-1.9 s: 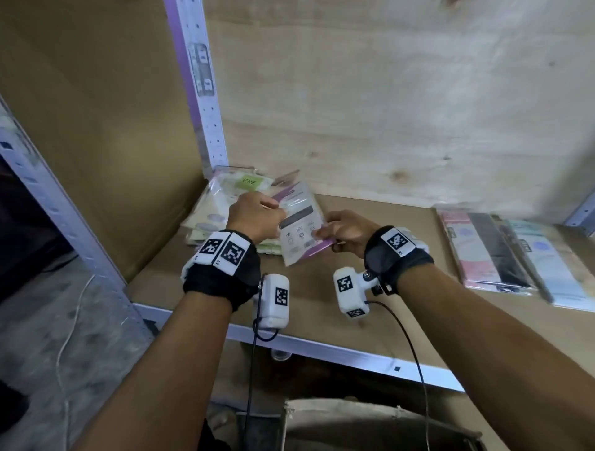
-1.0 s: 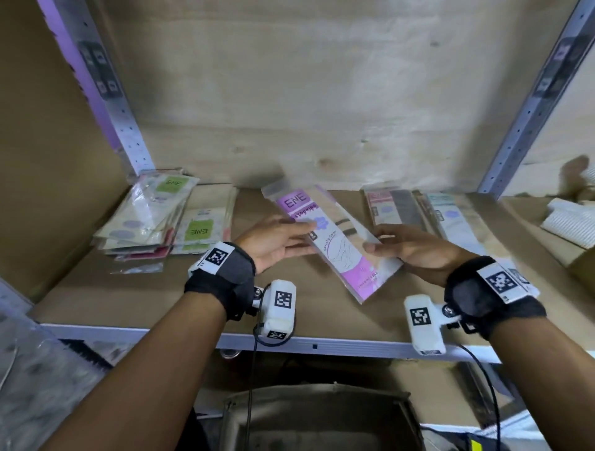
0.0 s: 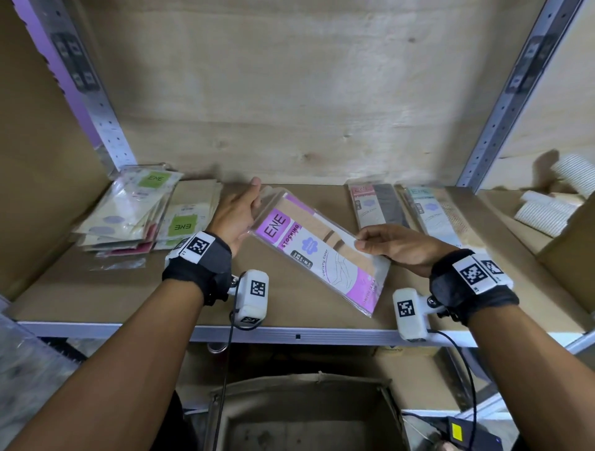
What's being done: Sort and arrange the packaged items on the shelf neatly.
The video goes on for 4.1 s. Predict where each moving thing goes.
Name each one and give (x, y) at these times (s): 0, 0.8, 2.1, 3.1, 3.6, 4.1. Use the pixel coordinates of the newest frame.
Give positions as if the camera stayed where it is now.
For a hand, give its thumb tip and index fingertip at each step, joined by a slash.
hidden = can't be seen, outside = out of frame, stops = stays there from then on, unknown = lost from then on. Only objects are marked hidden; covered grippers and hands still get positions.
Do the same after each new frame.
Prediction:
purple-label stocking packet: (321, 250) (331, 225) (446, 215) (437, 214) stops
left hand: (258, 179)/(268, 194) (256, 180)/(282, 208) (445, 234)/(429, 223) (414, 187)/(403, 201) (237, 196)/(237, 212) (159, 187)/(163, 203)
right hand: (355, 248)/(353, 250) (367, 228)/(364, 229) (470, 234)/(477, 221) (457, 206)/(456, 208) (312, 220)/(313, 225) (180, 216)/(202, 220)

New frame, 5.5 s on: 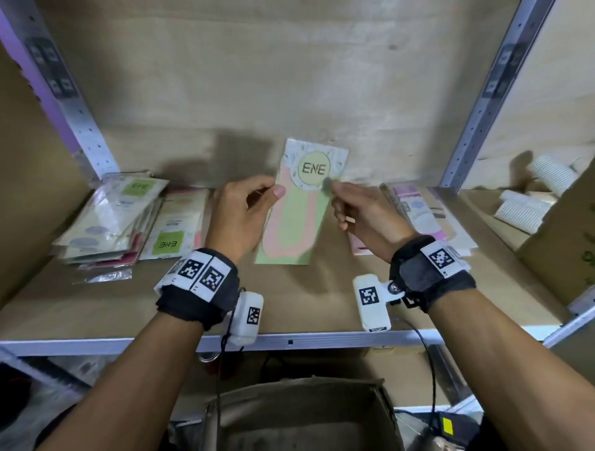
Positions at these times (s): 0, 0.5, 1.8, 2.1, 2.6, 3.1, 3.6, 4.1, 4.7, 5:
green packet of pink foot socks: (300, 202) (311, 243) (319, 221) (308, 226) (302, 238) (305, 224) (308, 220) (300, 219) stops
green packet of beige foot socks: (177, 224) (177, 224) (177, 224) (177, 224) (177, 224) (177, 224) (177, 224) (177, 224) (158, 224) (165, 228)
left hand: (280, 187)/(281, 192) (267, 185)/(263, 180) (318, 258)/(318, 251) (307, 261)/(291, 255) (302, 257)/(287, 250) (302, 238)/(291, 234) (304, 232)/(293, 230) (212, 221)/(206, 226) (120, 234)/(115, 238) (133, 252)/(144, 233)
right hand: (335, 182)/(329, 195) (330, 244)/(324, 245) (335, 233)/(341, 236) (326, 252)/(330, 234) (314, 255)/(324, 237) (313, 242)/(318, 228) (314, 238)/(317, 225) (272, 234)/(266, 237) (172, 248)/(202, 230) (204, 238)/(211, 235)

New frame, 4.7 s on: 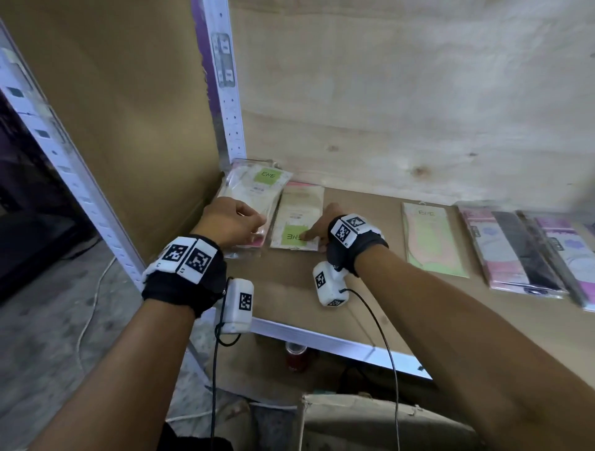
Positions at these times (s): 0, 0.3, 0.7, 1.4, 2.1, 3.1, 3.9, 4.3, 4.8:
green packet of beige foot socks: (297, 217) (315, 223) (424, 220) (471, 280) (480, 282) (453, 277) (451, 286) (487, 268) (449, 230)
left hand: (264, 219)/(259, 222) (272, 238)/(281, 222) (384, 222)/(372, 224) (409, 203)/(399, 212) (420, 209)/(418, 224) (420, 224)/(412, 231) (426, 240)/(421, 237) (447, 277)/(443, 274) (423, 261)/(419, 245)
right hand: (294, 240)/(318, 227) (329, 236)/(336, 235) (442, 203)/(428, 220) (479, 300)/(464, 288) (508, 302)/(492, 296) (471, 287)/(485, 296) (483, 281)/(462, 288) (496, 255)/(498, 263) (463, 261)/(468, 245)

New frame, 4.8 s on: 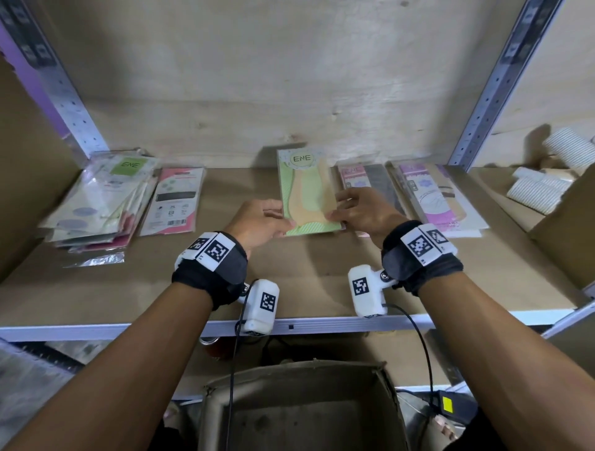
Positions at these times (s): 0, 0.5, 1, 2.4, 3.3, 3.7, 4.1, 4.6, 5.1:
pink-label beige stocking packet: (174, 201) (174, 201) (174, 201) (155, 198) (286, 235) (297, 202) (300, 218) (280, 244) (284, 253)
left hand: (293, 225)/(290, 210) (294, 220)/(284, 209) (294, 228)/(284, 215) (70, 185)/(78, 193) (244, 202)/(232, 199) (301, 189)/(304, 197) (273, 203)/(282, 199) (223, 177)/(228, 187) (225, 180)/(225, 203)
right hand: (327, 217)/(334, 201) (325, 221)/(336, 209) (322, 222)/(330, 212) (164, 212)/(180, 204) (313, 236)/(308, 230) (328, 238)/(324, 221) (327, 211)/(335, 213) (310, 253)/(310, 245) (319, 253)/(314, 247)

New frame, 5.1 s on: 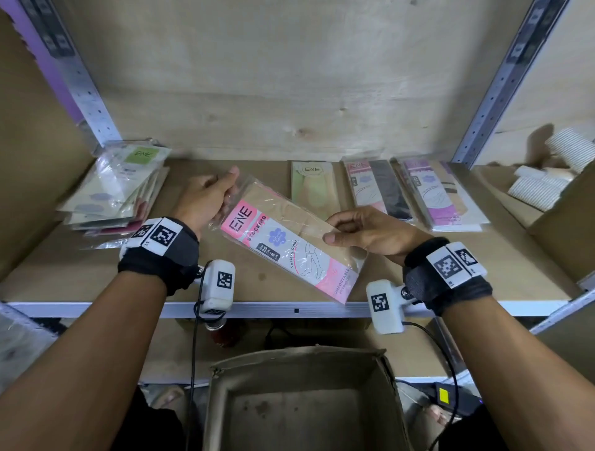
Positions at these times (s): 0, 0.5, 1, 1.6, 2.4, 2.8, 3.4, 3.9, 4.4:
pink-label beige stocking packet: (292, 240) (293, 231) (309, 205) (311, 189) (314, 189) (320, 181) (311, 187) stops
left hand: (236, 169)/(236, 192) (240, 163)/(239, 183) (236, 153)/(270, 179) (279, 171)/(287, 209) (273, 171)/(289, 200) (302, 208)/(307, 198) (290, 202)/(285, 193) (291, 213)/(288, 199) (294, 213)/(292, 197)
right hand: (325, 240)/(320, 236) (331, 237)/(324, 231) (340, 220)/(335, 215) (329, 206)/(350, 204) (329, 208)/(325, 206) (329, 194)/(342, 194) (331, 199)/(338, 189) (327, 208)/(334, 202) (327, 208)/(337, 200)

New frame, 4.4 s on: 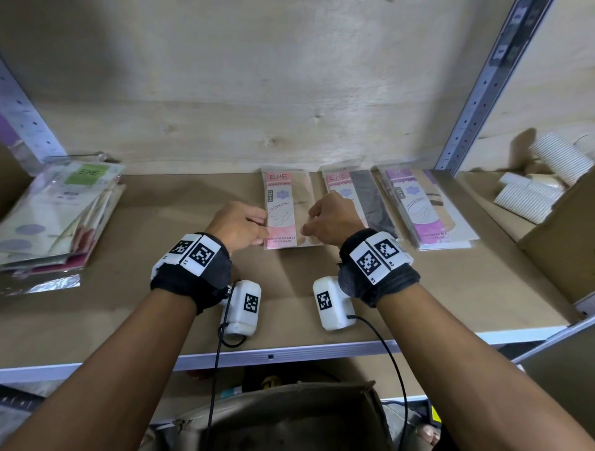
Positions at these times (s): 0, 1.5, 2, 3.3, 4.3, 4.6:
pink-label beige stocking packet: (289, 207) (269, 206) (263, 208) (218, 216) (216, 208) (216, 208)
left hand: (267, 235)/(265, 216) (247, 239)/(249, 211) (241, 241)/(244, 213) (200, 217)/(199, 216) (269, 220)/(260, 205) (188, 212)/(185, 209)
right hand: (304, 229)/(315, 219) (294, 232)/(294, 208) (289, 236)/(290, 210) (249, 222)/(256, 206) (297, 222)/(308, 197) (240, 217)/(240, 202)

